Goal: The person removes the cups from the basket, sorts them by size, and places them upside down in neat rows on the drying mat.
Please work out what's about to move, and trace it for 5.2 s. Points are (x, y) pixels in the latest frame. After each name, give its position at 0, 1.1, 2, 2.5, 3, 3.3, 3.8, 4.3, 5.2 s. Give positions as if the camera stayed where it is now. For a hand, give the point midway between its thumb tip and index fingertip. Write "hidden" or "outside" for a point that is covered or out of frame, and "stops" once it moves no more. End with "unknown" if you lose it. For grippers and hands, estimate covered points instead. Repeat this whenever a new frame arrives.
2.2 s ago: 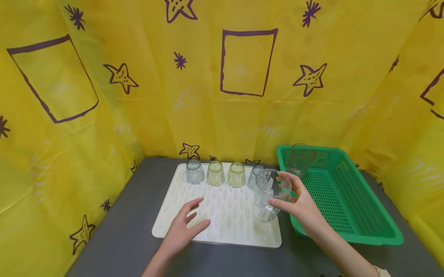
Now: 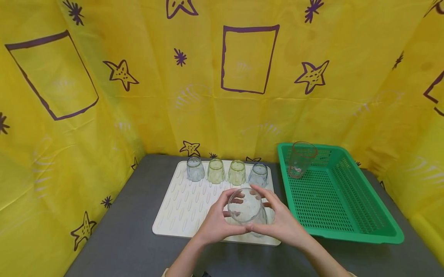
left hand: (244, 209) (231, 203) (230, 205) (227, 205) (230, 213) (228, 214) (226, 212) (220, 209) (220, 207)
right hand: (247, 207) (254, 210) (255, 212) (256, 216) (254, 221) (254, 221) (259, 212) stops

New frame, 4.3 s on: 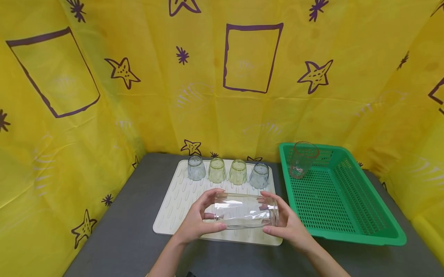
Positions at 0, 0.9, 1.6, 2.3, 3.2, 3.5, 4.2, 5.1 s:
tall clear glass: (246, 211) (245, 211) (241, 210) (238, 205) (226, 200) (222, 198) (209, 195) (197, 196)
left hand: (222, 209) (221, 207) (205, 207) (168, 210) (157, 216) (157, 217) stops
right hand: (260, 211) (260, 212) (256, 208) (253, 203) (239, 196) (234, 193) (217, 190) (201, 188)

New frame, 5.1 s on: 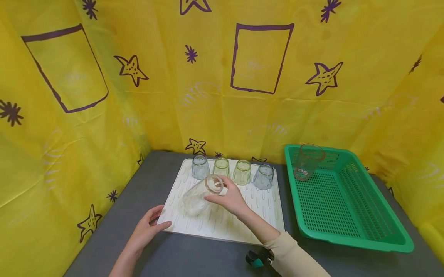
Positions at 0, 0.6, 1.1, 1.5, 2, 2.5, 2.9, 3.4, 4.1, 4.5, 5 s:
tall clear glass: (202, 195) (198, 193) (194, 193) (191, 193) stops
right hand: (206, 187) (198, 185) (190, 186) (186, 186) (183, 186) (183, 186) (183, 186) (192, 184) (222, 183) (241, 182) (259, 180)

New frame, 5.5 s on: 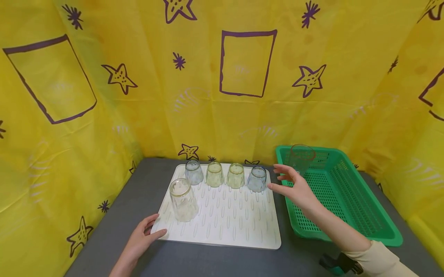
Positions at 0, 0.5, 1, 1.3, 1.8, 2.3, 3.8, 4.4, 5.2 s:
tall pink glass: (299, 161) (299, 161) (299, 161) (299, 161) (299, 161) (300, 163) (301, 164) (302, 165) (307, 166)
right hand: (270, 176) (292, 161) (304, 154) (308, 152) (309, 151) (308, 153) (306, 154) (308, 154) (315, 155)

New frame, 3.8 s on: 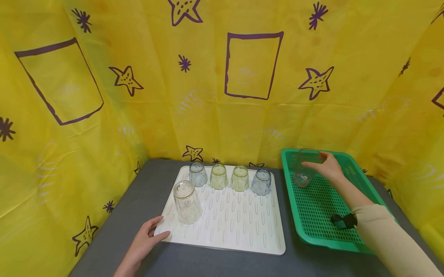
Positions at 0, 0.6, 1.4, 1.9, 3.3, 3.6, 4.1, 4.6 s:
tall pink glass: (307, 168) (308, 169) (313, 170) (317, 172) (293, 189) (289, 192) (280, 199) (268, 207)
right hand: (312, 157) (314, 158) (321, 158) (326, 161) (301, 175) (296, 178) (286, 185) (274, 194)

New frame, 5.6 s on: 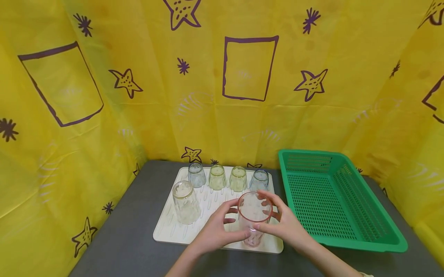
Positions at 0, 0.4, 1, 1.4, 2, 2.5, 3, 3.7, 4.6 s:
left hand: (245, 217) (248, 218) (247, 220) (244, 219) (233, 210) (231, 208) (232, 209) (227, 209) (226, 216)
right hand: (254, 208) (251, 212) (247, 215) (250, 214) (253, 218) (252, 221) (252, 222) stops

